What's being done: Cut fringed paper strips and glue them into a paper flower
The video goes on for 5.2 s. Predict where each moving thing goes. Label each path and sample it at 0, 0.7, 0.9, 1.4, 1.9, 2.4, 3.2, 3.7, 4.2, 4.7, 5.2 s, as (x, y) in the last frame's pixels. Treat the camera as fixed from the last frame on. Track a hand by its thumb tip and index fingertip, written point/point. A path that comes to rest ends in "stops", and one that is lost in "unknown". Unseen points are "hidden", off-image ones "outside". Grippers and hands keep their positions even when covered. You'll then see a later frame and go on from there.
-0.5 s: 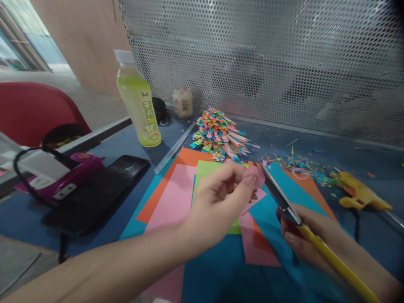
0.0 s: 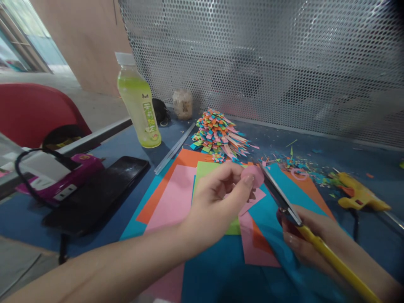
small pink paper circle: (254, 175) (254, 175) (254, 175) (254, 172) (256, 172) (256, 172) (260, 172) stops
left hand: (254, 175)/(253, 190) (255, 175)/(254, 189) (253, 174)/(253, 190) (251, 171)/(249, 185) (252, 174)/(248, 187) (252, 172)/(249, 185) (257, 171)/(252, 186) (259, 172)/(255, 183) (256, 170)/(253, 177) (260, 172)/(256, 181) (257, 167)/(251, 174)
right hand: (276, 226)/(286, 232) (273, 226)/(285, 233) (274, 228)/(285, 232) (275, 228)/(286, 232) (275, 226)/(284, 229) (277, 227)/(286, 231) (277, 225)/(292, 232) (278, 225)/(289, 228) (278, 230)/(292, 230) (278, 228)/(291, 230) (278, 230)/(300, 236)

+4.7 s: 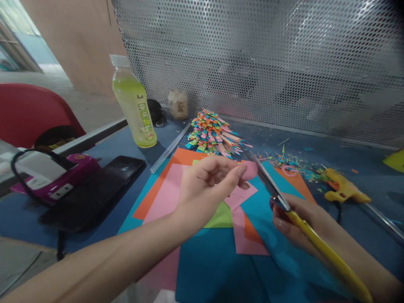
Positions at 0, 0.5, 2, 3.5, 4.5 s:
right hand: (265, 219)/(277, 220) (264, 221)/(285, 226) (266, 217)/(279, 221) (265, 217)/(283, 221) (264, 215)/(277, 219)

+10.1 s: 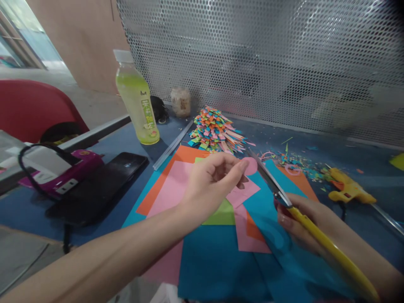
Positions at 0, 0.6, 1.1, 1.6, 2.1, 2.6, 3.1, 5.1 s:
scissors with yellow and red handles: (286, 200) (285, 200) (284, 199) (285, 200) (279, 198) (276, 198) (274, 197) (302, 176)
small pink paper circle: (249, 166) (251, 168) (248, 164) (249, 166) (247, 165) (244, 161) (241, 160) (263, 191)
left hand: (248, 161)/(244, 175) (252, 165)/(247, 177) (248, 161)/(247, 168) (249, 161)/(247, 167) (247, 161)/(246, 166) (243, 159)/(242, 162) (246, 162)/(236, 154) (267, 191)/(264, 188)
right hand: (268, 214)/(283, 217) (265, 215)/(283, 218) (265, 214)/(283, 218) (266, 215)/(289, 221) (267, 211)/(285, 219) (263, 209)/(285, 217) (264, 206)/(287, 214) (265, 192)/(273, 187)

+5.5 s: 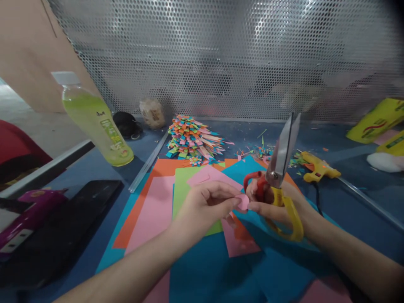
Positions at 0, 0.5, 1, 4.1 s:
scissors with yellow and red handles: (275, 178) (279, 181) (290, 179) (286, 176)
small pink paper circle: (242, 202) (252, 203) (247, 201) (246, 195)
left hand: (247, 201)/(246, 200) (252, 211)/(261, 201) (245, 207)/(249, 187) (244, 199)/(242, 190)
right hand: (245, 205)/(252, 195) (247, 208)/(253, 190) (249, 202)/(258, 192) (249, 197)/(257, 187)

